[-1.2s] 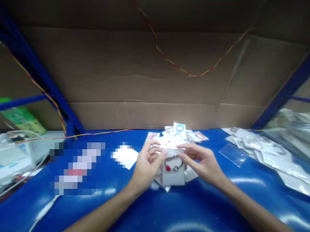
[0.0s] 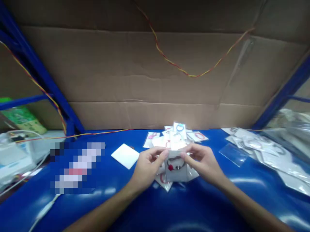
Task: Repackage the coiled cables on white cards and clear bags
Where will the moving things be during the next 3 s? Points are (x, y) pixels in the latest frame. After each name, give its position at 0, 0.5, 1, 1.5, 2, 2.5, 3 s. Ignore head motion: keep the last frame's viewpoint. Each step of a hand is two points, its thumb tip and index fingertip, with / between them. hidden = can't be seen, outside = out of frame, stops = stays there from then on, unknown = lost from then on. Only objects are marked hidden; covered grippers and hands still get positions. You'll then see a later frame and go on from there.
bagged card with red-bead cord loop: (176, 168) (176, 169) (178, 172) (176, 173) (177, 173) (170, 167) (189, 119)
left hand: (169, 151)/(171, 153) (172, 154)/(170, 151) (171, 153)/(174, 154) (170, 153)/(172, 153) (170, 152)/(169, 152) (164, 147)/(164, 148) (143, 128)/(143, 127)
right hand: (180, 153)/(182, 158) (178, 152)/(179, 154) (179, 153)/(178, 152) (178, 153)/(177, 152) (179, 151)/(177, 151) (174, 166)/(180, 174) (193, 124)/(191, 131)

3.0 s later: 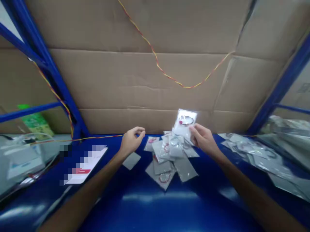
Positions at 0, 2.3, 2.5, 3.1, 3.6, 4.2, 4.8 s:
bagged card with red-bead cord loop: (185, 124) (179, 144) stops
blank white card: (131, 160) (140, 148) (142, 151) (154, 158) (161, 166) (164, 165) (166, 161)
clear plastic bag: hidden (211, 154) (208, 155) (180, 168) (178, 180) (172, 170) (168, 173)
left hand: (144, 133)/(144, 131) (139, 144)/(145, 135) (142, 147)/(148, 136) (157, 148)/(152, 137) (168, 154)/(157, 144) (167, 152)/(164, 148) (170, 157)/(168, 159)
right hand: (187, 129)/(187, 135) (218, 149)/(217, 148) unknown

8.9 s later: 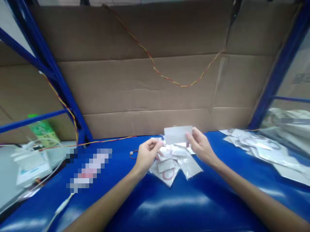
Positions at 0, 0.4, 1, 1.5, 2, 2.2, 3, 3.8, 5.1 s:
blank white card: (178, 135) (178, 138) (186, 141) (183, 144) (176, 152) (172, 152) (165, 160) (167, 162) (173, 156)
clear plastic bag: (162, 159) (162, 162) (164, 165) (165, 168) (165, 170) (164, 168) (164, 163) (166, 163) (173, 154)
left hand: (165, 142)/(163, 145) (166, 143)/(165, 146) (170, 146)/(169, 149) (172, 150)/(171, 153) (173, 151)/(173, 154) (170, 148)/(170, 149) (165, 143)/(164, 143) (169, 146)/(167, 146) (171, 149)/(170, 148)
right hand: (186, 134)/(187, 139) (186, 134)/(183, 135) (193, 131)/(191, 134) (189, 134)/(185, 135) (180, 142)/(174, 136) (178, 144)/(177, 138) (176, 151)/(172, 147) (175, 151)/(172, 146) (183, 134)/(174, 137)

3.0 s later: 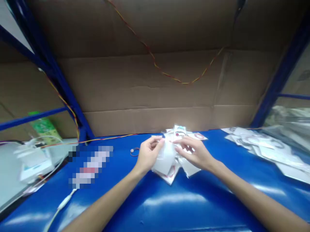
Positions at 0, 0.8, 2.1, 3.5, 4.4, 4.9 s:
blank white card: (165, 158) (167, 160) (173, 154) (172, 159) (174, 162) (172, 165)
clear plastic bag: (164, 160) (167, 161) (173, 152) (172, 158) (174, 161) (172, 163)
dark cord loop with pale bead: (135, 152) (135, 152) (135, 152) hidden (168, 144) (170, 144)
left hand: (166, 141)/(165, 141) (170, 144)/(167, 143) (172, 147)/(171, 146) (163, 140)/(159, 139) (169, 146)/(173, 141) (171, 149)/(172, 136)
right hand: (177, 149)/(173, 145) (175, 148)/(173, 144) (184, 132)/(174, 135) (175, 147)/(171, 141) (176, 147)/(176, 142) (175, 148)/(174, 140)

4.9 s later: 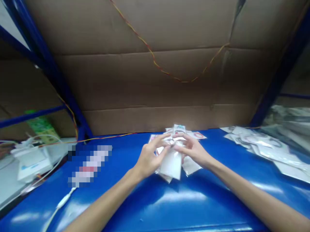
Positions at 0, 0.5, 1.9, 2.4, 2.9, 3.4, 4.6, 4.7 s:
blank white card: (171, 164) (173, 163) (171, 160) (171, 161) (171, 164) (172, 166) (173, 171) (173, 171)
clear plastic bag: (171, 162) (173, 161) (171, 159) (171, 160) (171, 163) (172, 165) (173, 169) (173, 169)
dark cord loop with pale bead: (170, 142) (170, 143) (169, 141) (169, 141) (172, 141) (172, 149) (178, 158) (178, 158)
left hand: (171, 148)/(172, 135) (171, 148)/(169, 133) (171, 145)/(172, 145) (169, 145)/(171, 145) (170, 149)/(173, 146) (169, 146)/(171, 144) (170, 146)/(173, 148) (171, 145)/(172, 148)
right hand: (175, 147)/(173, 139) (174, 149)/(172, 142) (175, 148)/(174, 142) (174, 148)/(173, 142) (175, 148)/(173, 141) (174, 148)/(171, 142) (175, 149)/(178, 155) (174, 149)/(177, 155)

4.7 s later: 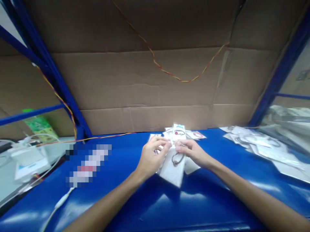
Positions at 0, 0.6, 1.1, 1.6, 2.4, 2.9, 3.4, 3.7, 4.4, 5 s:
blank white card: (173, 170) (173, 168) (169, 160) (170, 155) (168, 156) (169, 157) (167, 156) (167, 156) (167, 157) (170, 158)
clear plastic bag: (173, 168) (173, 166) (169, 157) (170, 152) (168, 154) (169, 156) (167, 156) (167, 156) (167, 156) (170, 157)
dark cord loop with pale bead: (178, 158) (177, 157) (173, 150) (173, 148) (171, 151) (171, 152) (171, 152) (171, 152) (171, 151) (173, 151)
left hand: (171, 145)/(172, 147) (174, 147)/(174, 149) (170, 144)/(167, 142) (171, 146)/(167, 135) (169, 145)/(171, 143) (165, 139)/(160, 139) (164, 138)/(159, 136) (167, 142)/(165, 137) (165, 141)/(159, 135) (172, 146)/(171, 142)
right hand: (174, 149)/(176, 154) (175, 148)/(175, 151) (176, 144)/(173, 134) (176, 143)/(175, 132) (175, 144)/(172, 139) (177, 143)/(178, 127) (175, 144)/(172, 136) (175, 144)/(172, 141) stops

